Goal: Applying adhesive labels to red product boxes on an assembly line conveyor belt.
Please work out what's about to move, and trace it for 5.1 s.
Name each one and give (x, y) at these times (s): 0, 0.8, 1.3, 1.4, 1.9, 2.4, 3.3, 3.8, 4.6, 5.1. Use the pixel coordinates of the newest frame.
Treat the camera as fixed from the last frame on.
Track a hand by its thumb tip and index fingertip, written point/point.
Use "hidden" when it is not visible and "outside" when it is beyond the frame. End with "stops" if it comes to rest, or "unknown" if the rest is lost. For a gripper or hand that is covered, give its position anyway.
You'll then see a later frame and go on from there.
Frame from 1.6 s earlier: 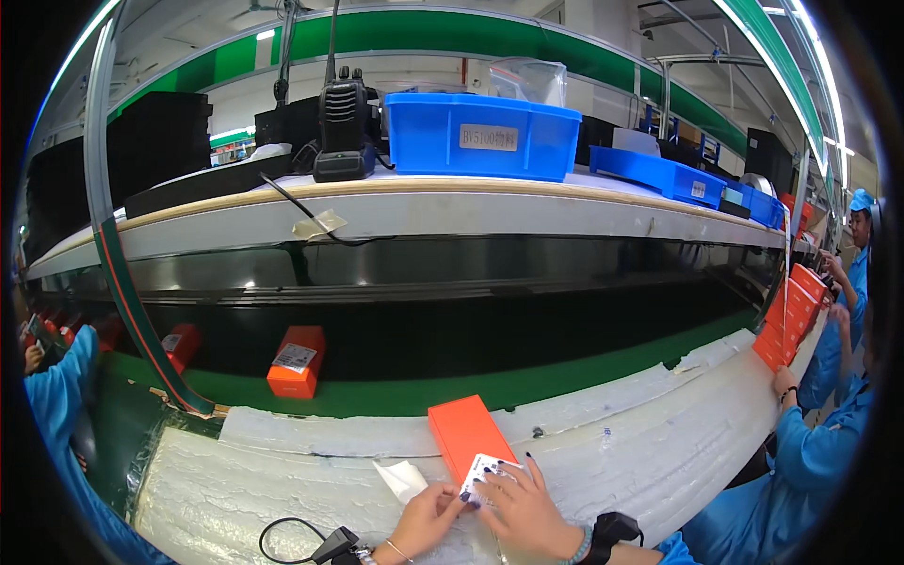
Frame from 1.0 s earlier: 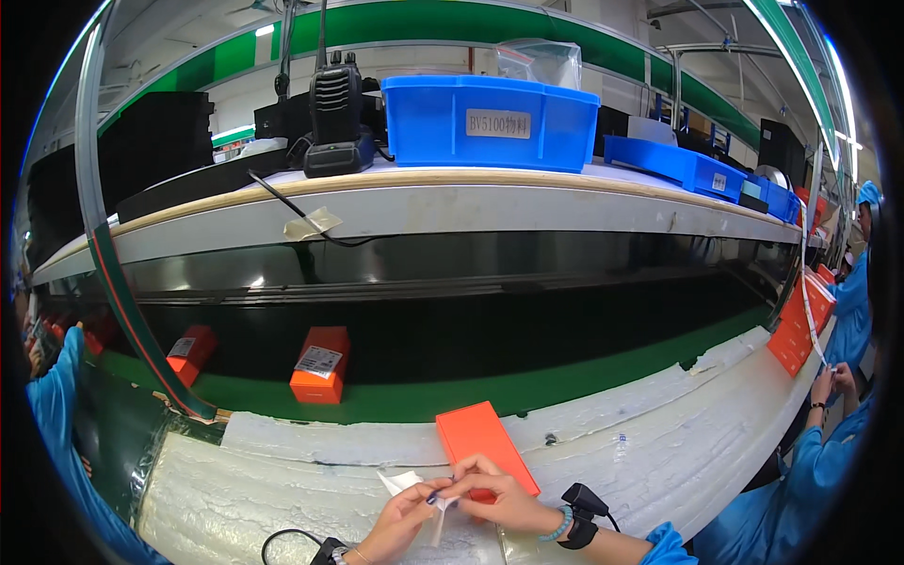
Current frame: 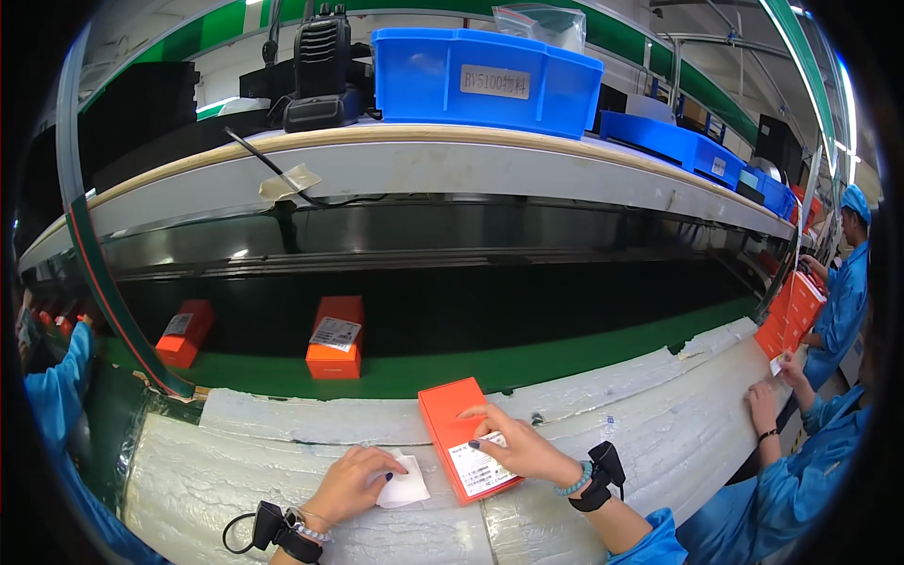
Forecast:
red product box: (468, 438) (468, 438) (461, 442) (469, 441) (673, 380) (778, 408) (778, 408) (778, 408) (778, 408) hidden
red product box: (336, 338) (336, 338) (336, 338) (336, 338) (336, 338) (433, 326) (476, 464) stops
white barcode label: (483, 465) (480, 466) (590, 432) (608, 424) (678, 387) hidden hidden hidden hidden hidden
white barcode label: (335, 333) (335, 333) (335, 333) (335, 333) (335, 333) (436, 323) (451, 514) (457, 488) (495, 494) (490, 492)
left hand: (383, 481)/(399, 472) (443, 512)/(459, 491) (435, 504)/(440, 476) (427, 499)/(422, 463) (423, 498)/(409, 451) (421, 497)/(409, 449) (443, 499)/(438, 490) (364, 454)/(381, 451) (382, 475)/(396, 459) (453, 538)/(479, 524)
right hand: (481, 444)/(464, 415) (478, 445)/(463, 420) (452, 469)/(440, 450) (459, 472)/(449, 450) (624, 384)/(617, 368) (420, 363)/(446, 334) (482, 522)/(471, 480) (491, 481)/(482, 464) (493, 481)/(472, 452) (493, 480)/(472, 454)

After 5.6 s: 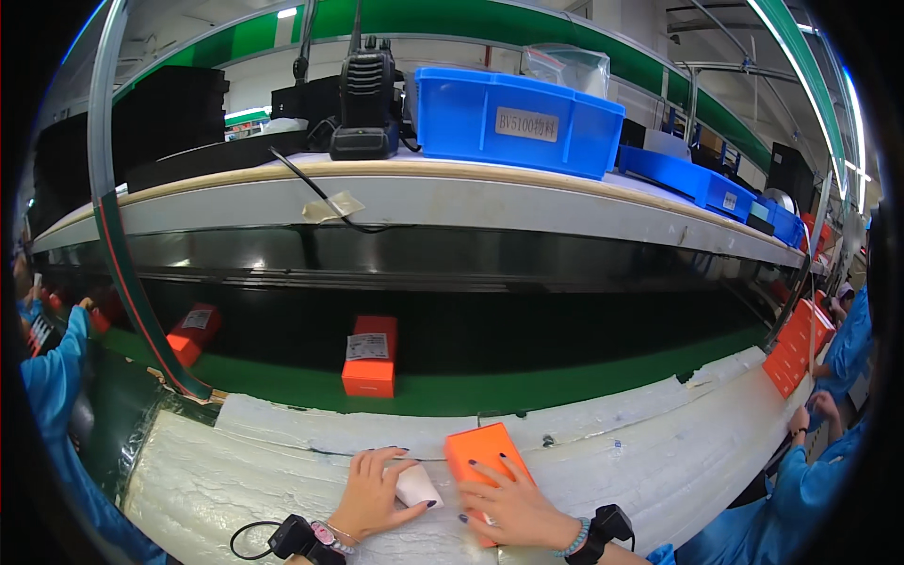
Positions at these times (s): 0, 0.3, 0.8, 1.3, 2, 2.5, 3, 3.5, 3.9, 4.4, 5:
red product box: (489, 477) (633, 438) (763, 419) (763, 419) (763, 419) (763, 419) (763, 419) (763, 419) (763, 419) hidden hidden
red product box: (370, 356) (370, 356) (370, 356) (428, 383) (502, 477) stops
white barcode label: (620, 469) (660, 452) (704, 428) (704, 428) hidden hidden hidden hidden hidden hidden hidden
white barcode label: (367, 346) (367, 346) (367, 346) (424, 376) (511, 452) (467, 524) (441, 500) (516, 480) (517, 504) stops
left hand: (425, 503)/(413, 465) (428, 508)/(418, 463) (423, 497)/(411, 452) (427, 503)/(416, 459) (425, 504)/(425, 473) (442, 515)/(446, 508) (386, 472)/(404, 475) (394, 492)/(411, 474) (396, 501)/(409, 490) (464, 551)/(490, 530) (448, 533)/(465, 519)
right hand: (470, 521)/(462, 503) (612, 448)/(606, 440) (402, 399)/(417, 360) (432, 417)/(456, 378) (523, 495)/(528, 460) (465, 513)/(447, 484) (482, 508)/(457, 496) (529, 472)/(509, 433) (510, 487)/(490, 465) (513, 487)/(491, 465) (476, 509)/(462, 485)

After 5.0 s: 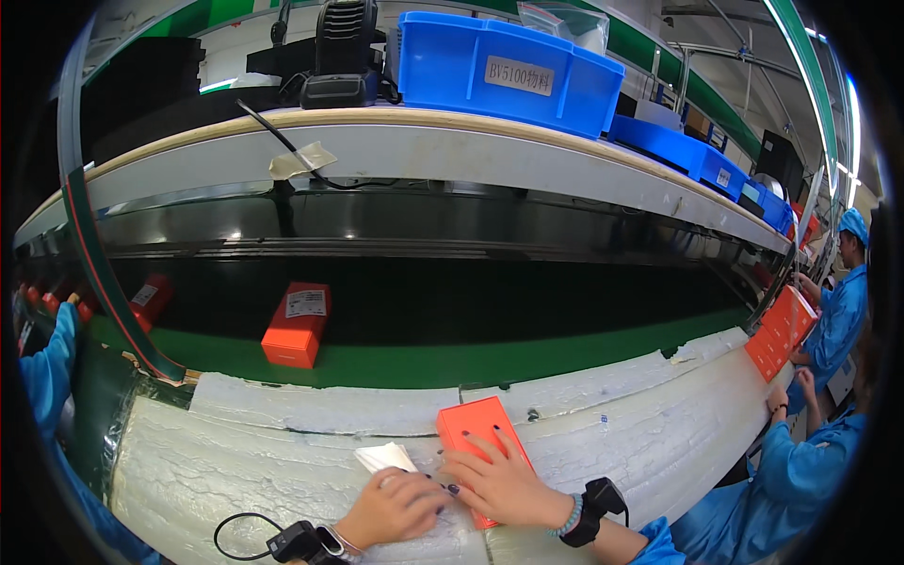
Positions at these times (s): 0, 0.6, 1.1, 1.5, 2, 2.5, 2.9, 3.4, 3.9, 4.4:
red product box: (484, 455) (484, 455) (662, 402) (758, 416) (758, 416) (758, 416) (758, 416) (758, 416) (758, 416) hidden
red product box: (297, 325) (297, 325) (297, 325) (297, 325) (377, 321) (477, 465) (488, 465) stops
white barcode label: (508, 486) (511, 484) (680, 419) hidden hidden hidden hidden hidden hidden hidden
white barcode label: (305, 304) (305, 304) (305, 304) (305, 304) (374, 310) (470, 493) (504, 484) hidden hidden hidden
left hand: (435, 515)/(452, 500) (398, 475)/(399, 454) (410, 477)/(408, 455) (413, 476)/(408, 454) (423, 476)/(420, 458) (423, 477)/(424, 460) (426, 480)/(425, 466) (483, 551)/(494, 533) outside outside/(480, 563)
right hand: (463, 488)/(448, 463) (520, 473)/(505, 450) (626, 418)/(622, 403) (390, 389)/(399, 341) (371, 357)/(396, 323) (481, 519)/(508, 464) (508, 466)/(511, 433) (544, 548)/(530, 530) outside outside

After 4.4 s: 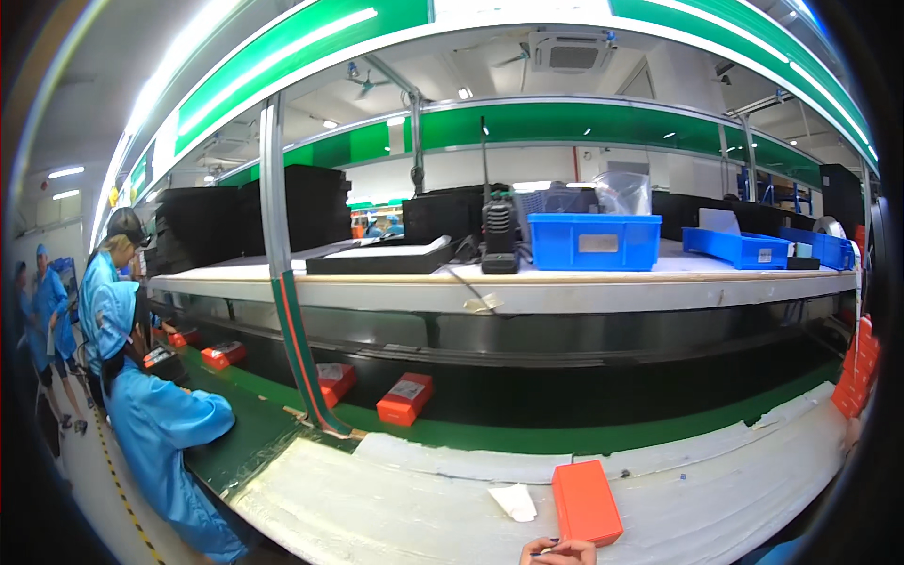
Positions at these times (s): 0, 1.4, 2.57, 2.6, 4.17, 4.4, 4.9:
red product box: (405, 398) (405, 398) (405, 398) (405, 398) (405, 398) (405, 398) (548, 409)
white barcode label: hidden (601, 490) (587, 517) (587, 517) (737, 454) hidden hidden
white barcode label: (405, 390) (405, 390) (405, 390) (405, 390) (405, 390) (405, 390) (554, 399)
left hand: outside/(561, 564) (512, 480)/(509, 481) (535, 556)/(560, 542) (536, 556)/(560, 542) (517, 529)/(524, 496) (512, 524)/(517, 491) (512, 524)/(519, 498)
right hand: outside/(543, 558) (619, 495)/(610, 465) (588, 514)/(576, 496) (588, 514)/(576, 497) (627, 459)/(624, 438) (524, 435)/(541, 401) (538, 441)/(558, 415)

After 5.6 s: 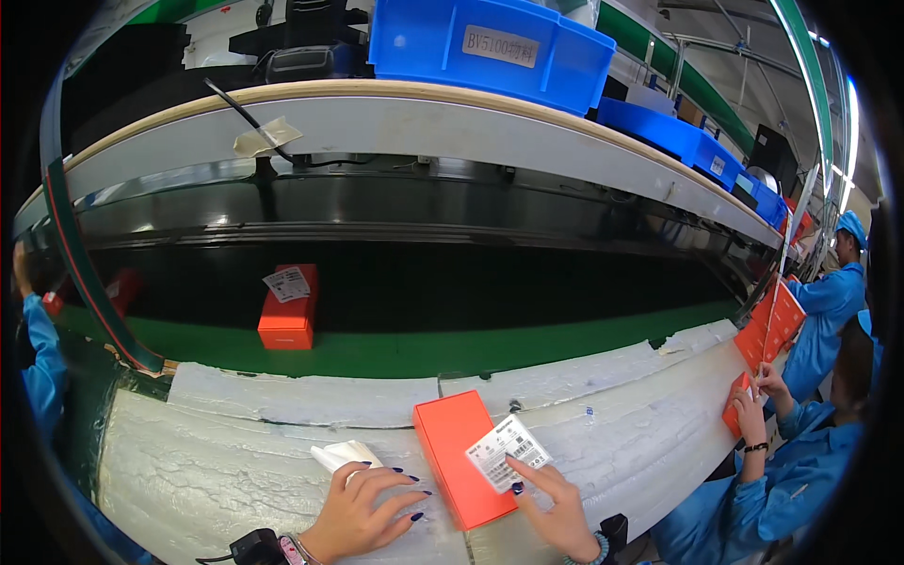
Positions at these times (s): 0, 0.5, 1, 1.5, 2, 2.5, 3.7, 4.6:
red product box: (466, 458) (466, 458) (466, 458) (466, 458) (466, 458) (466, 458) (642, 387) (734, 403)
red product box: (288, 307) (288, 307) (288, 307) (288, 307) (288, 307) (288, 307) (288, 307) (446, 422)
white barcode label: (508, 453) (448, 492) (393, 520) (450, 468) (491, 475) (480, 484) (653, 405) hidden
white barcode label: (287, 284) (287, 284) (287, 284) (287, 284) (287, 284) (287, 284) (287, 284) (435, 415)
left hand: (413, 516)/(414, 497) (413, 526)/(412, 515) (405, 519)/(413, 510) (309, 447)/(324, 460) (345, 472)/(352, 455) (351, 479)/(358, 468) (413, 521)/(425, 508) (403, 516)/(411, 503)
right hand: (513, 499)/(512, 463) (474, 504)/(472, 464) (426, 525)/(392, 499) (493, 480)/(492, 458) (497, 462)/(471, 427) (484, 470)/(462, 442) (573, 396)/(575, 371) (476, 472)/(498, 430)

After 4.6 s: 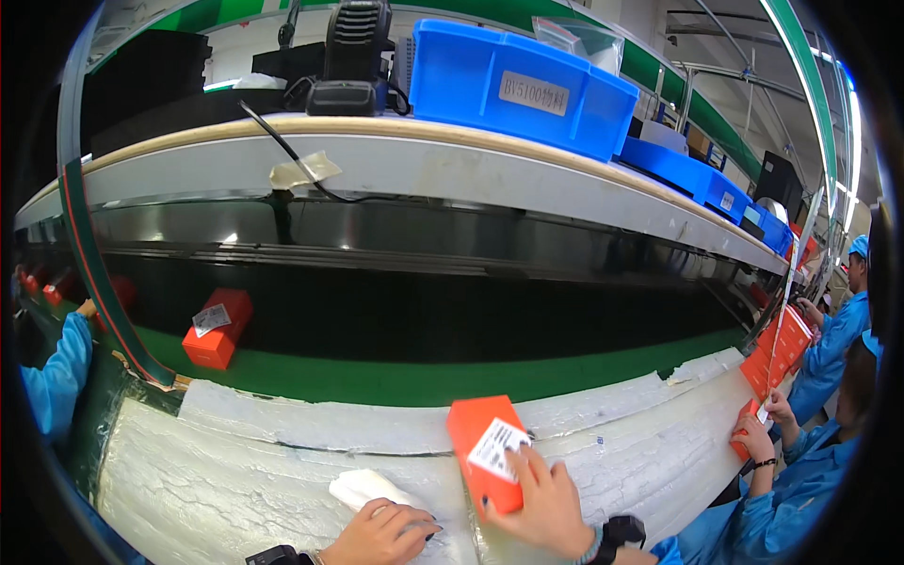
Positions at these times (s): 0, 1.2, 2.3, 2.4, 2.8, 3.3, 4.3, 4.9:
red product box: (489, 452) (491, 488) (491, 488) (491, 488) (491, 488) (491, 488) (497, 487) (675, 419)
white barcode label: (499, 449) (473, 535) (437, 537) (465, 529) (522, 489) (515, 516) hidden hidden
white label backing paper: hidden hidden hidden (399, 530) (399, 511) (395, 508) (366, 488) (366, 488)
left hand: (424, 540)/(434, 528) (437, 535)/(439, 502) (413, 554)/(432, 522) (367, 506)/(377, 497) (388, 509)/(395, 494) (401, 525)/(413, 514) (426, 542)/(433, 525) (416, 523)/(418, 511)
right hand: (497, 498)/(520, 458) outside/(470, 556) (479, 562)/(453, 541) (502, 542)/(479, 528) (549, 491)/(533, 447) (507, 518)/(480, 491) (488, 535)/(476, 516) (414, 389)/(425, 346)

